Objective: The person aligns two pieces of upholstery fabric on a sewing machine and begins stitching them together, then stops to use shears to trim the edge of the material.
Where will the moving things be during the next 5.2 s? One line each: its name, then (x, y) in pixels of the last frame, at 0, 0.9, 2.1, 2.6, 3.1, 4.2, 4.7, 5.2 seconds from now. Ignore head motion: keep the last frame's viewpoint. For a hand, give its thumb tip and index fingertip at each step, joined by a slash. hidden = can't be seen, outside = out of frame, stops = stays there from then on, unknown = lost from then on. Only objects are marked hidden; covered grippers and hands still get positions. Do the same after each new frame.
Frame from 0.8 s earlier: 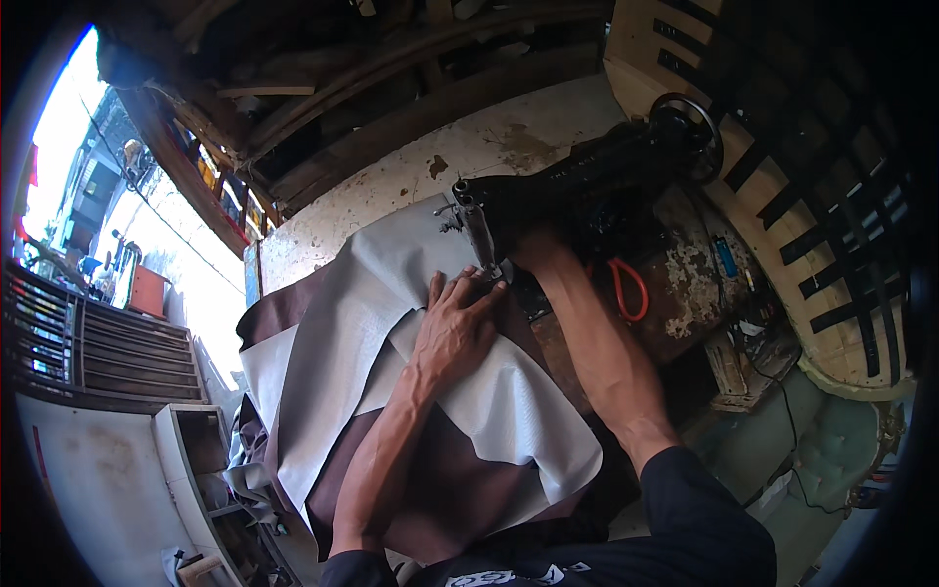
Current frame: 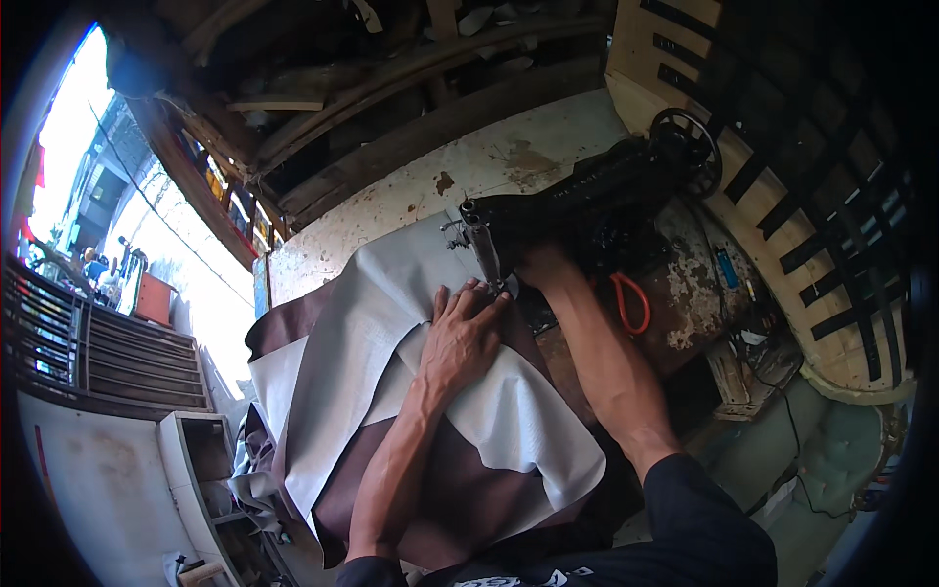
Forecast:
grey and maroon upholstery fabric: (420, 389) (420, 394) (416, 402) (406, 416) (393, 433) (385, 444) (377, 440) (352, 468)
orange-handled shears: (619, 291) (619, 291) (619, 291) (619, 291) (610, 281) (436, 421) (484, 365) (527, 358)
left hand: (488, 334)/(505, 294) (485, 340)/(486, 293) (471, 360)/(457, 308) unknown
right hand: (509, 260)/(496, 219) (660, 89)/(668, 83) (679, 97)/(685, 97) (642, 57)/(638, 47) (618, 304)/(629, 261) (418, 412)/(425, 421) (504, 401)/(508, 366) (608, 435)/(608, 430)

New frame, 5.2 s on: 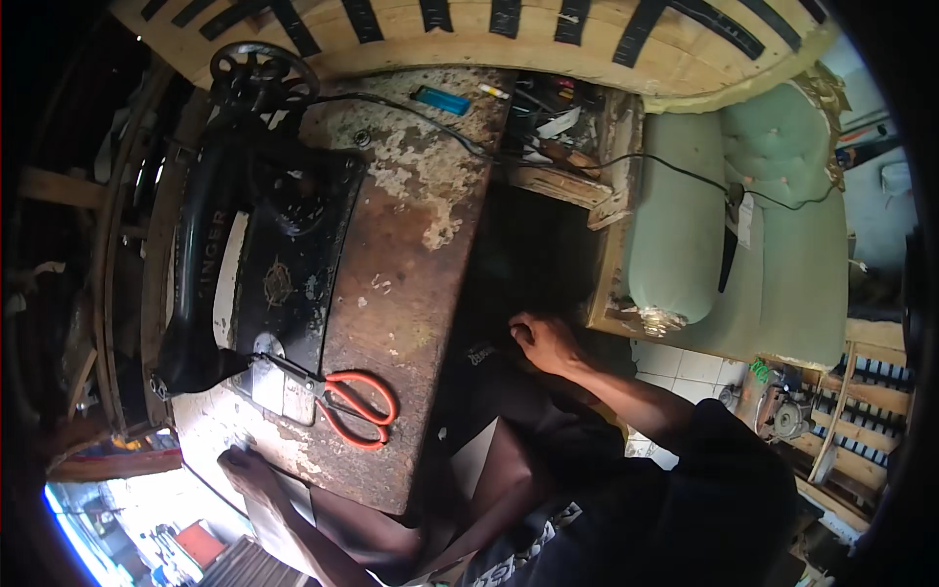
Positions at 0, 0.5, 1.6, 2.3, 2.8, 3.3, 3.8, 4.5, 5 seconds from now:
grey and maroon upholstery fabric: (374, 531) (376, 514) (372, 516) (374, 507) (368, 521) (368, 522) (351, 519) (356, 525) (355, 507)
orange-handled shears: (330, 393) (330, 393) (330, 393) (330, 393) (330, 393) (325, 375) (331, 466) (293, 382) (289, 347)
left hand: (231, 445)/(231, 449) (238, 428)/(235, 426) (240, 423)/(239, 423) (240, 415)/(239, 415) (239, 426)/(231, 411) (197, 416)/(189, 398) (243, 407)/(242, 410) (247, 459)/(233, 458) (266, 487)/(260, 488)
right hand: (512, 329)/(510, 322) (493, 335)/(495, 325) (471, 374)/(476, 377) (474, 542)/(487, 528) (550, 338)/(545, 299) (366, 371)/(325, 337) (340, 471)/(334, 445) (321, 389)/(292, 358) (335, 410)/(313, 396)

